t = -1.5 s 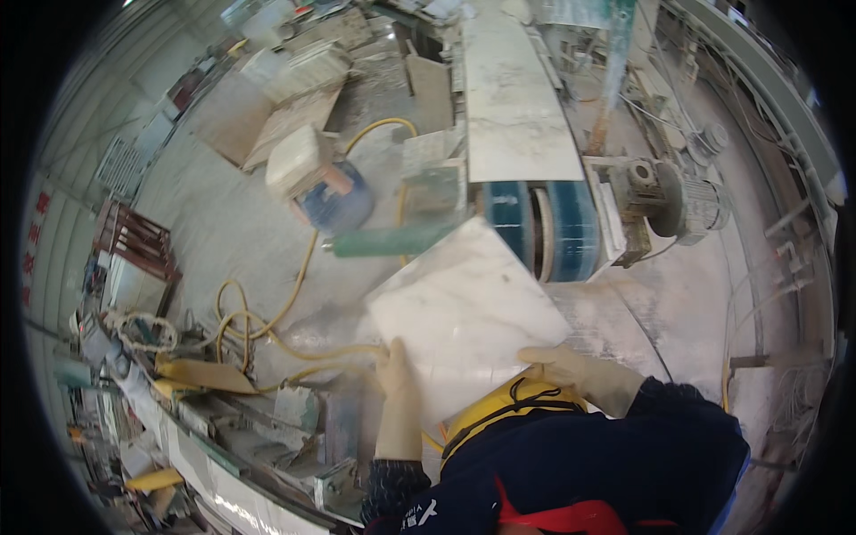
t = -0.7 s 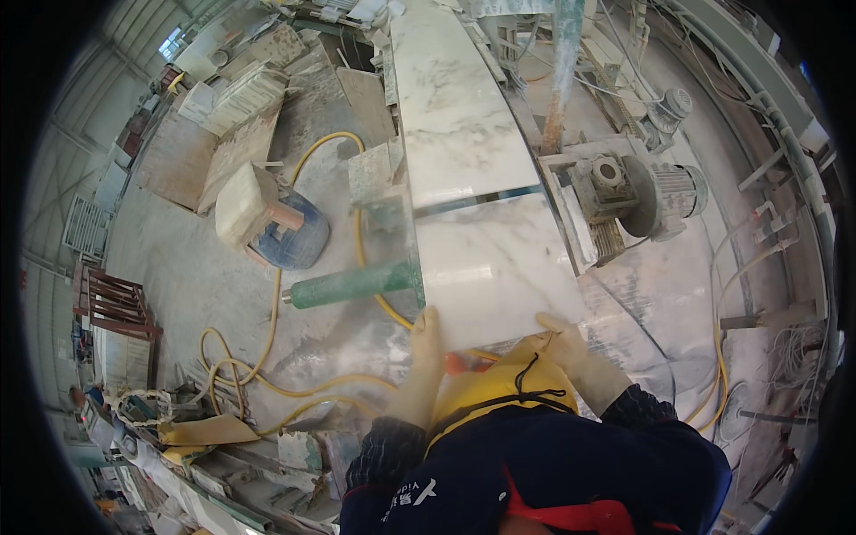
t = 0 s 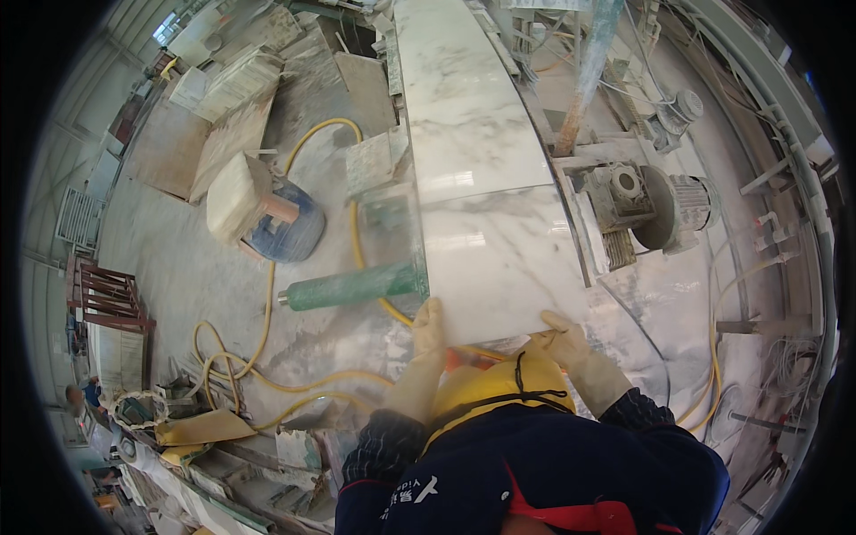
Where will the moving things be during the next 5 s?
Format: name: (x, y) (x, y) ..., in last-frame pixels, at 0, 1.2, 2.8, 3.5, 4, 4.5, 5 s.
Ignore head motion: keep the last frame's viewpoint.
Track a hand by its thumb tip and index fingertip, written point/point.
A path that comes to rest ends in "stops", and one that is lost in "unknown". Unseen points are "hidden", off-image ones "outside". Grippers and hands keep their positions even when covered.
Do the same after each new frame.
white marble tile: (504, 263) (483, 266) (462, 294) (475, 302) (408, 390) stops
left hand: (433, 301)/(440, 302) (441, 286)/(451, 285) (420, 337)/(429, 330) outside outside outside outside
right hand: (548, 314)/(517, 324) (546, 301)/(537, 296) (553, 261)/(542, 262) (521, 248)/(504, 254) (388, 363)/(388, 359) (356, 388)/(356, 384) (367, 389)/(369, 387)

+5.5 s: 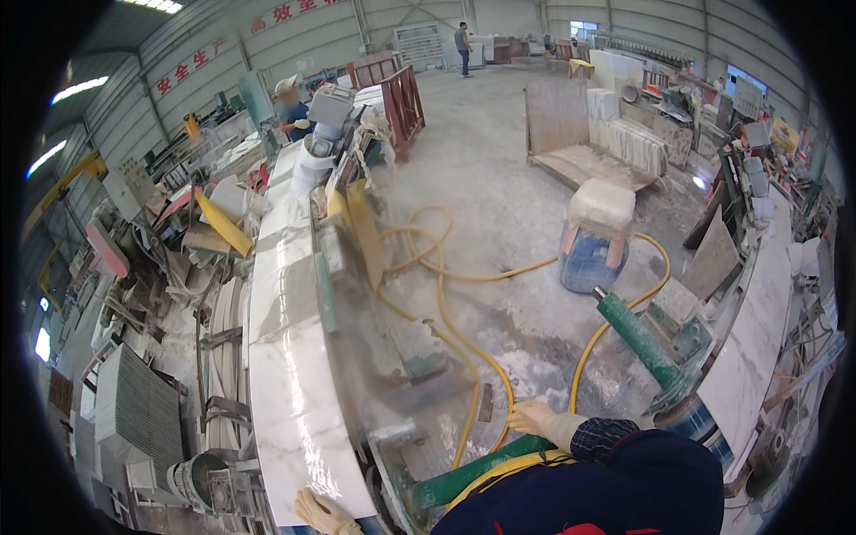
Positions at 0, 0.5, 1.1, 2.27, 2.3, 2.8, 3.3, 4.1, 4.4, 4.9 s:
white marble tile: (309, 461) (308, 470) (312, 475) (324, 480) (324, 480) (325, 485) (330, 490) (330, 496) (329, 498) (313, 508)
left hand: (316, 498)/(305, 493) (318, 501)/(307, 496) (319, 505)/(308, 500) (322, 515)/(310, 509) (322, 515)/(310, 510) (323, 518)/(312, 513) (325, 522)/(313, 516) (328, 528)/(315, 523) (330, 530)/(317, 525) outside/(321, 527)
right hand: (516, 404)/(512, 406) (516, 408)/(512, 410) (516, 409)/(511, 410) (516, 409)/(511, 409) (516, 409)/(511, 409) (516, 410)/(511, 410) (517, 409)/(510, 409) (516, 409)/(510, 409) (517, 409)/(510, 409) (467, 422)/(461, 420)

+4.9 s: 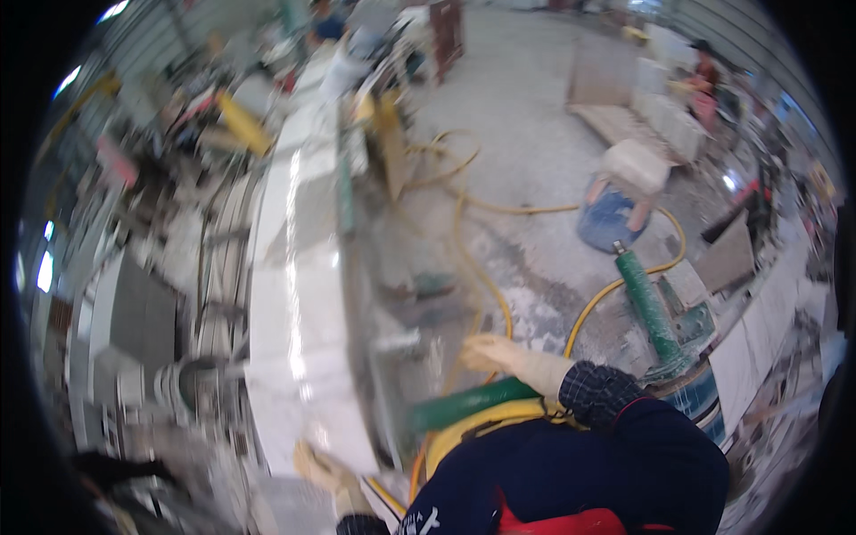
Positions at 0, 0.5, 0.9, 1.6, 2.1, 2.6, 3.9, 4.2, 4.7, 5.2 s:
white marble tile: (310, 417) (306, 418) (312, 424) (533, 361) (684, 428) (685, 424) (695, 410) (698, 408) (692, 408) (686, 405)
left hand: (317, 453)/(305, 442) (325, 457)/(311, 445) (322, 467)/(313, 462) (422, 375)/(427, 373) (661, 385)/(654, 387) (659, 395)/(651, 398) (663, 383)/(661, 389) (665, 384)/(661, 391) (663, 382)/(660, 386) (482, 338)/(485, 337)
right hand: (471, 346)/(464, 344) (352, 388)/(350, 385) (342, 411)/(349, 410) (549, 409)/(538, 383) (660, 473)/(657, 461) (657, 469)/(652, 459) (662, 455)/(653, 447) (662, 456)/(648, 449) (658, 453)/(656, 444) (666, 448)/(655, 441)

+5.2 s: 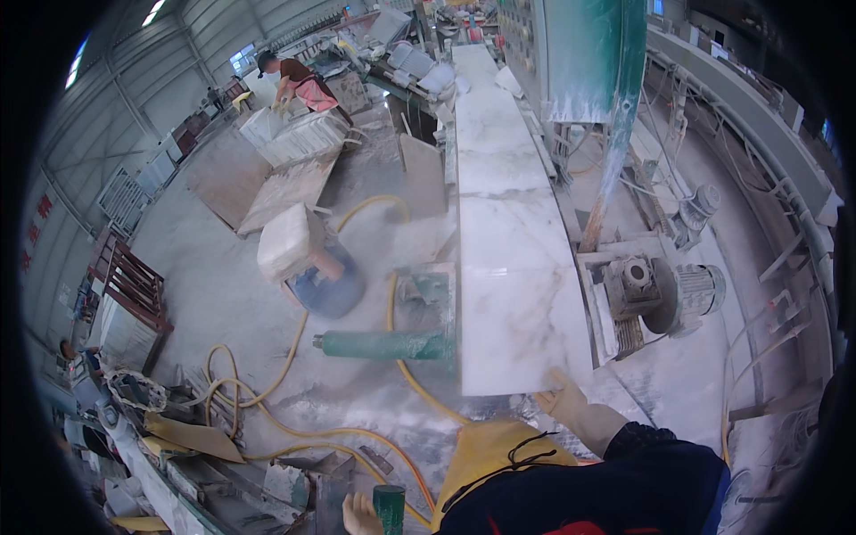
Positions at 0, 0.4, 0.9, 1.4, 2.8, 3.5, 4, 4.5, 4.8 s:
white marble tile: (523, 328) (523, 335) (502, 392) (461, 403) stops
left hand: (347, 502)/(351, 494) outside outside outside outside outside outside outside outside
right hand: (556, 371)/(545, 373) (555, 364)/(539, 376) (542, 364)/(532, 364) (495, 385)/(489, 385) (430, 427)/(428, 430) (444, 427)/(442, 431) (440, 434)/(439, 436) (444, 437)/(442, 442) (443, 439)/(441, 447)

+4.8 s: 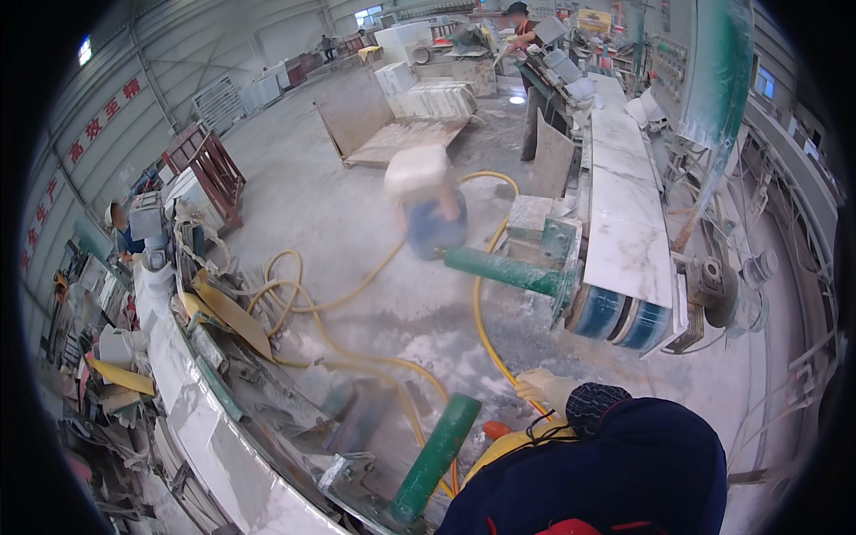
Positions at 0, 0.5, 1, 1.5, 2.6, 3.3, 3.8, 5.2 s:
white marble tile: (292, 515) (292, 515) (292, 515) (292, 515) (292, 515) (292, 515) (292, 515) outside
right hand: (520, 374)/(517, 380) (517, 374)/(517, 381) (513, 376)/(515, 383) (512, 378)/(511, 383) (511, 381)/(517, 385) (510, 382)/(515, 389) (504, 384)/(503, 387) (374, 433)/(371, 436)

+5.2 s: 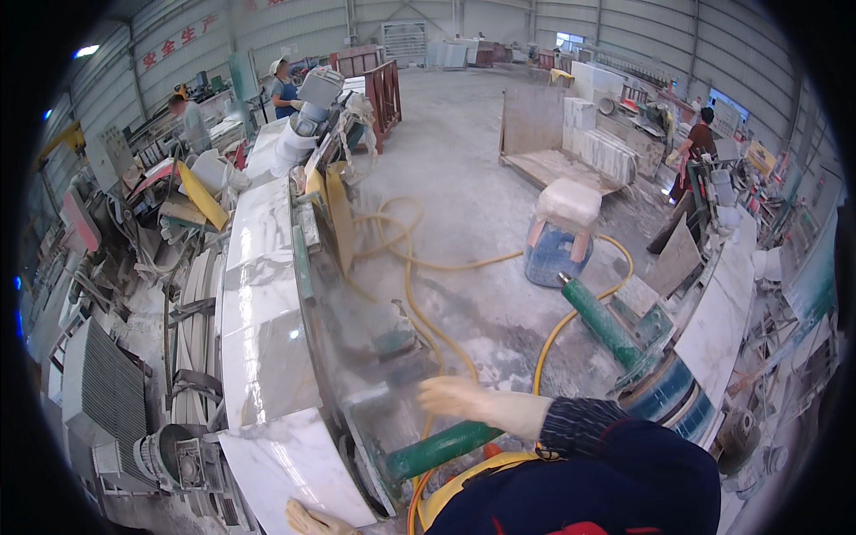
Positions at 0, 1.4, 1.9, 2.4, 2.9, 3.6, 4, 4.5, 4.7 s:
white marble tile: (294, 475) (324, 485) (619, 377) (687, 411) (694, 396) (696, 388) stops
left hand: (308, 509)/(298, 504) (306, 513)/(296, 504) (537, 377)/(533, 374) (637, 388)/(631, 393) (640, 385)/(628, 394) (639, 380)/(631, 388) (643, 376)/(634, 386) (633, 379)/(627, 388) (636, 379)/(626, 387)
right hand: (431, 385)/(421, 386) (359, 484)/(348, 472) (593, 439)/(585, 429) (648, 471)/(634, 463) (652, 455)/(649, 449) (675, 439)/(664, 432) (666, 441)/(659, 435) (643, 455)/(642, 452) (662, 444)/(653, 439)

